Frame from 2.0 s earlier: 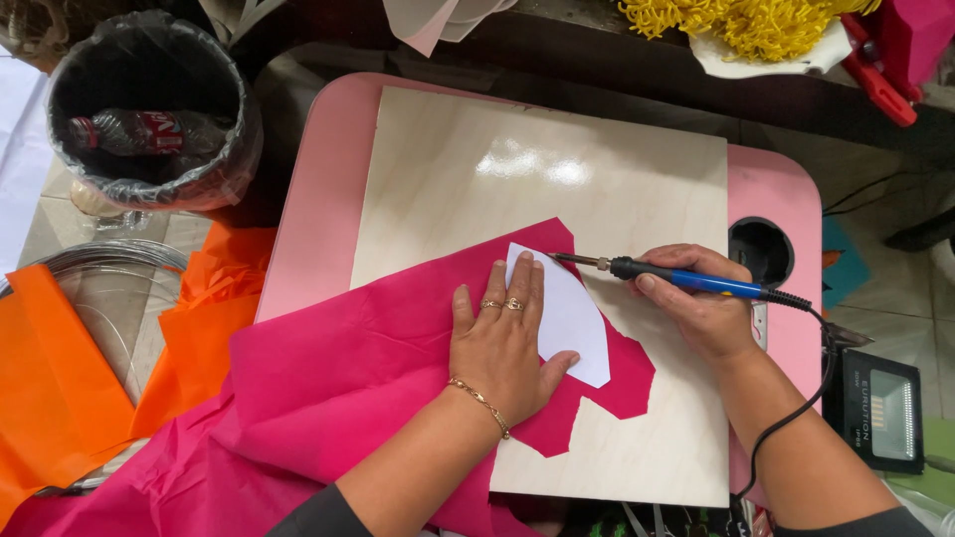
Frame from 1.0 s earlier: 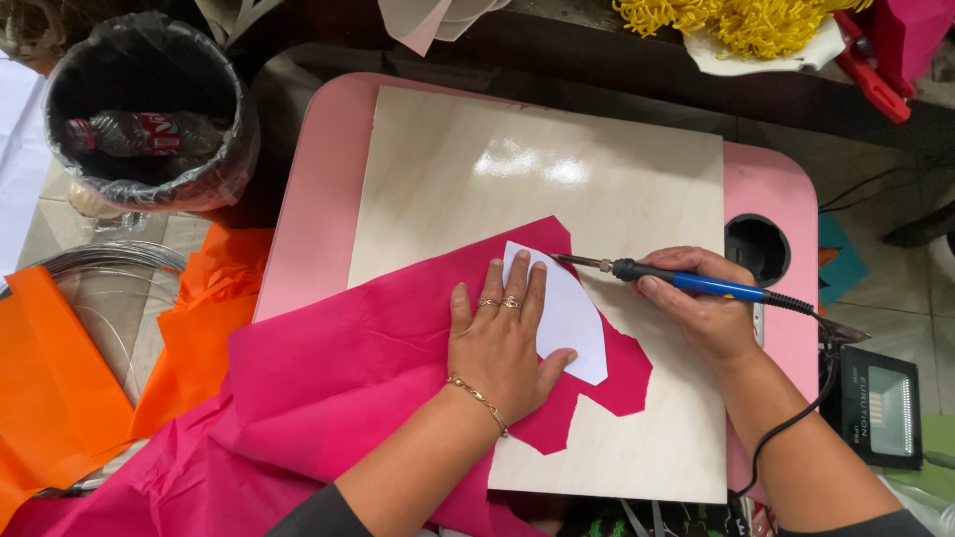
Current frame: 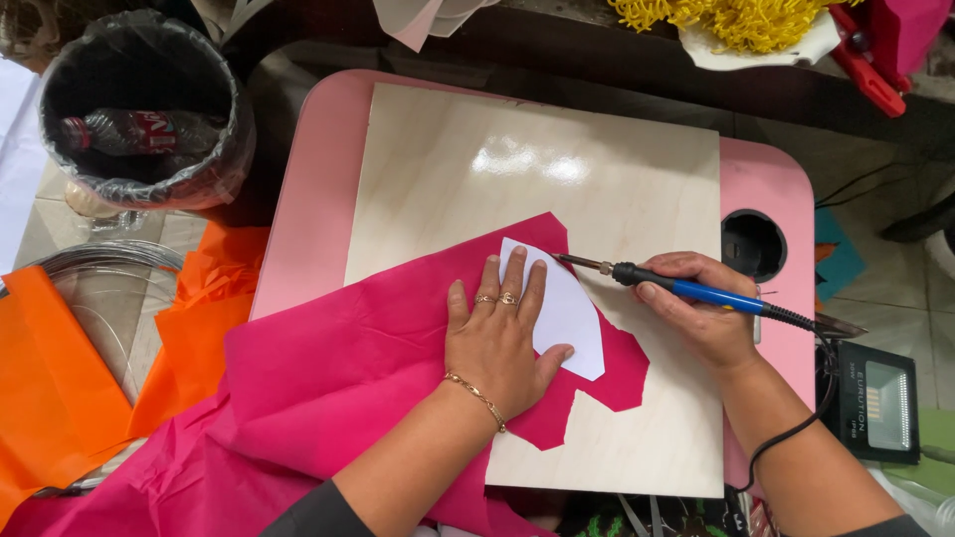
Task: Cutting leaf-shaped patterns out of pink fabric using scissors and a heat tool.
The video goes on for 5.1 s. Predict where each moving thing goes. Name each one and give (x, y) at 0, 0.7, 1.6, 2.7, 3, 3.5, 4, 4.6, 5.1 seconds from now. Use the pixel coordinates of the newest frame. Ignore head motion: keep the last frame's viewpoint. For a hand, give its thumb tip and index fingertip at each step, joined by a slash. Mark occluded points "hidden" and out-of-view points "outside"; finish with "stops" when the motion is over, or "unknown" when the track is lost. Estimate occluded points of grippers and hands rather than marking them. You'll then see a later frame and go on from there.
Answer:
blue and black soldering iron: (670, 285) (674, 292) (680, 300) (687, 310) (689, 314) (687, 316) (682, 334) (677, 352) (679, 358)
left hand: (569, 349)/(535, 269) (569, 349)/(535, 269) (570, 349)/(537, 269) (568, 348)/(545, 272) (568, 348)/(545, 272) (569, 349)/(551, 273) stops
right hand: (645, 288)/(656, 276) (647, 295)/(657, 281) (651, 307)/(666, 290) (654, 312)/(671, 300) (658, 317)/(672, 304) (658, 318)/(670, 299) (650, 332)/(664, 317) (648, 338)/(657, 334) (650, 343)/(660, 341)

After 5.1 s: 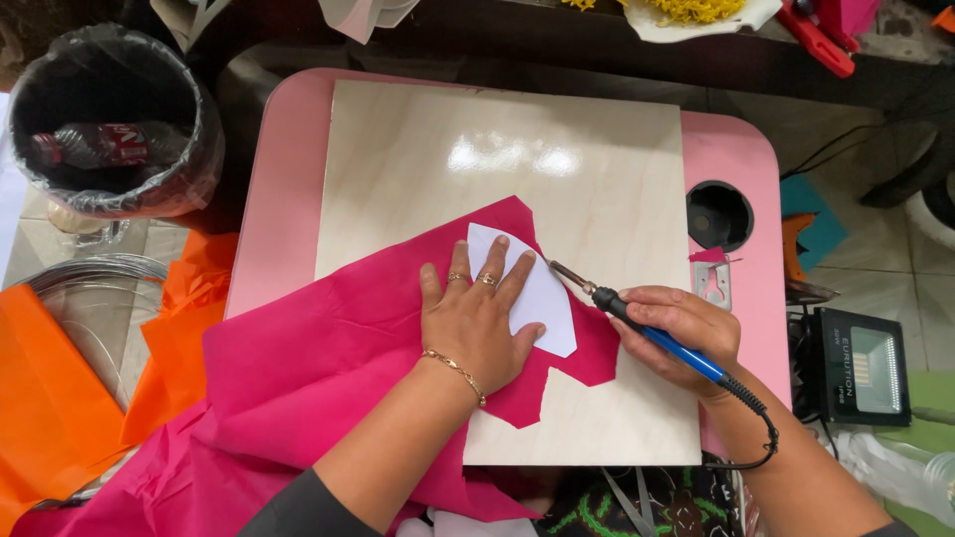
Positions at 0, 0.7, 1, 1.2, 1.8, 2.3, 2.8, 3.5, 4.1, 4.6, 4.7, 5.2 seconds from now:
blue and black soldering iron: (643, 328) (644, 335) (645, 336) (646, 338) (650, 347) (669, 376) (654, 385) (641, 385) stops
right hand: (615, 316)/(624, 314) (615, 321)/(623, 317) (616, 323)/(624, 321) (618, 326)/(623, 323) (623, 335)/(630, 334) (641, 358)/(650, 358) (631, 367)/(638, 364) (619, 371)/(629, 367) stops

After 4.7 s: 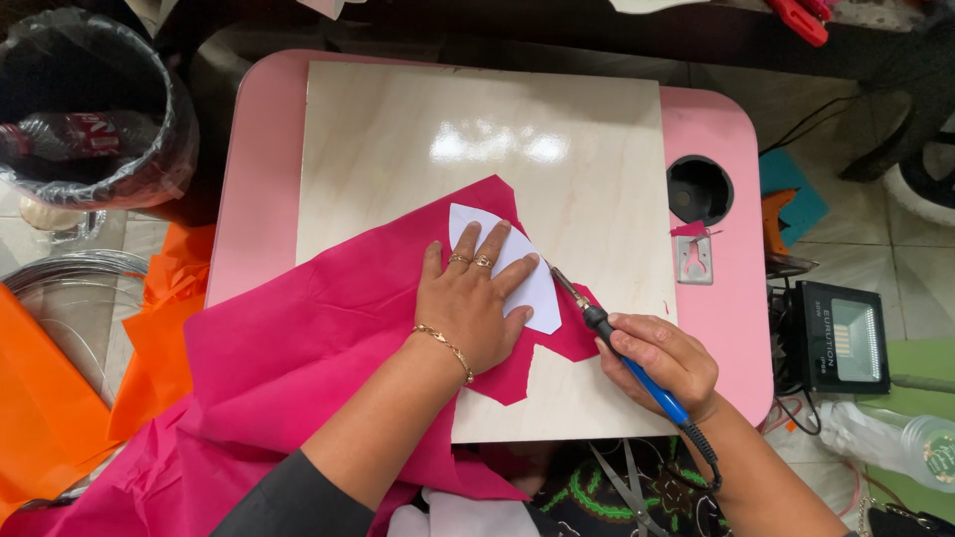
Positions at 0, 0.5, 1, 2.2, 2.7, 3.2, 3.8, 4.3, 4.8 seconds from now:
blue and black soldering iron: (621, 357) (622, 359) (625, 364) (627, 385) (627, 392) (628, 401) (631, 415) (632, 425) (633, 434)
right hand: (601, 341)/(608, 337) (603, 345)/(609, 340) (606, 350)/(614, 347) (607, 371)/(616, 369) (606, 379)/(618, 378) (607, 386)/(619, 385) (611, 398)/(622, 397) (613, 411)/(627, 403) (613, 419)/(629, 415)

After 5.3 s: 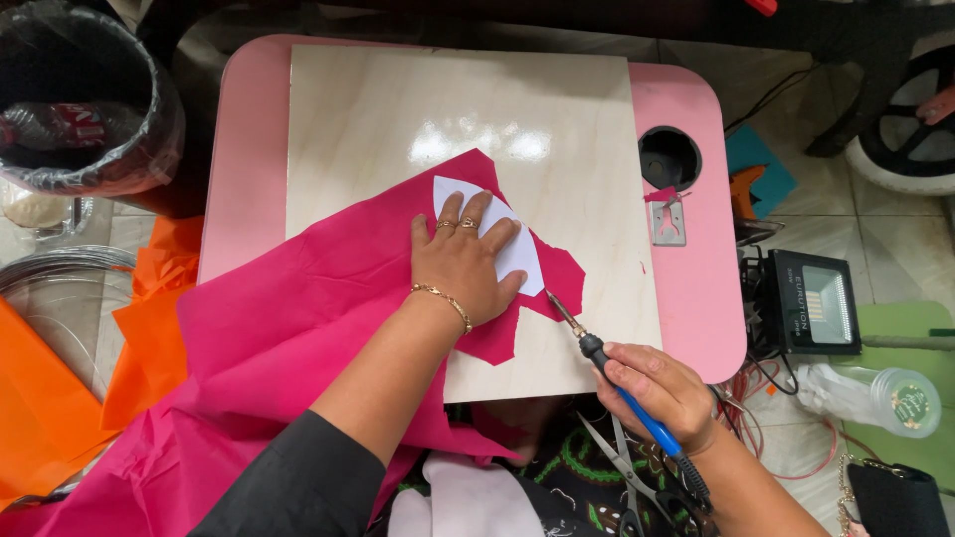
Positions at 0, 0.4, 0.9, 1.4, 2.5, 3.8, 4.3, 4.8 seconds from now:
blue and black soldering iron: (616, 386) (618, 390) (701, 362) (734, 265) (643, 287) (637, 224) stops
right hand: (597, 375)/(610, 367) (598, 379)/(612, 371) (667, 345)/(681, 341) (700, 245)/(723, 242) (605, 267)/(621, 257) (619, 240)/(625, 230) stops

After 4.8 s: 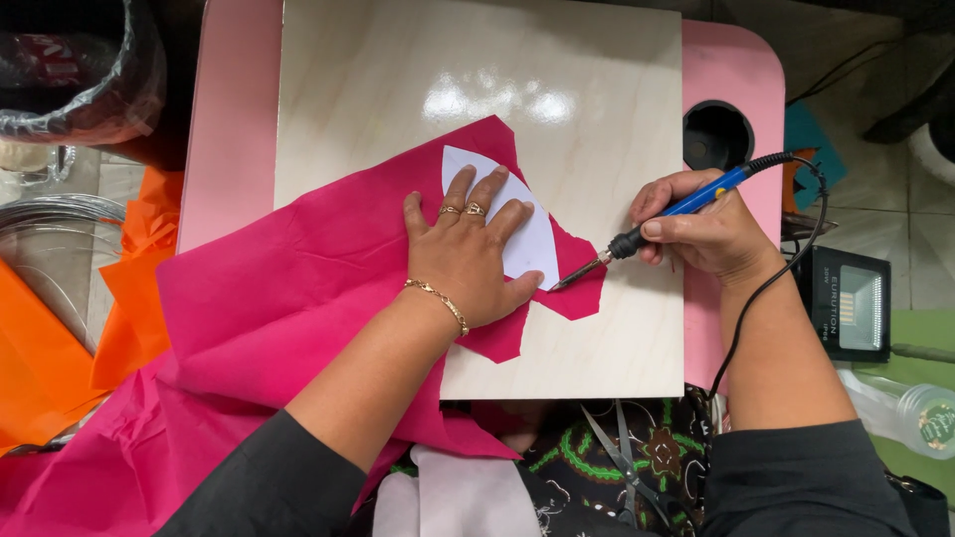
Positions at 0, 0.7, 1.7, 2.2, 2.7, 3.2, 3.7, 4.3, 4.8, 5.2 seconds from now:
blue and black soldering iron: (667, 215) (667, 214) (669, 214) (670, 213) (671, 213) (671, 213) (677, 215) (679, 212) (683, 211) (804, 260)
right hand: (642, 236)/(650, 221) (642, 236)/(650, 221) (644, 233)/(653, 219) (645, 230)/(655, 218) (645, 230)/(654, 218) (647, 231)/(657, 218) (649, 234)/(661, 220) (651, 230)/(663, 219) (659, 223)/(670, 219) (763, 240)/(776, 233)

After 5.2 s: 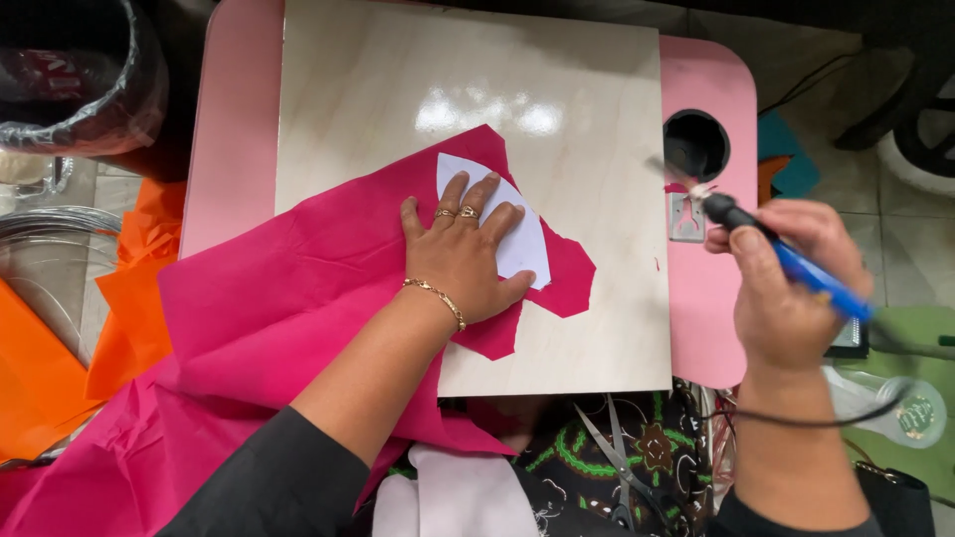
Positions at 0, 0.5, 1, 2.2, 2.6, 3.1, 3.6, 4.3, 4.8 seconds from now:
blue and black soldering iron: (773, 251) (638, 279) (628, 279) (721, 162) (632, 144) (695, 347) (553, 372) (479, 337) (560, 371)
left hand: (528, 277)/(511, 218) (526, 275)/(515, 217) (527, 276)/(516, 217) (528, 278)/(516, 211) (511, 252)/(499, 201) (464, 206)/(477, 213) (471, 229)/(476, 211) (464, 203)/(485, 208) (465, 185)/(471, 207)
right hand: (736, 233)/(747, 226) (576, 276)/(629, 256) (566, 281)/(623, 258) (672, 164)/(700, 144) (597, 149)/(610, 131) (665, 310)/(686, 324) (527, 351)/(542, 349) (474, 307)/(474, 312) (546, 348)/(552, 399)

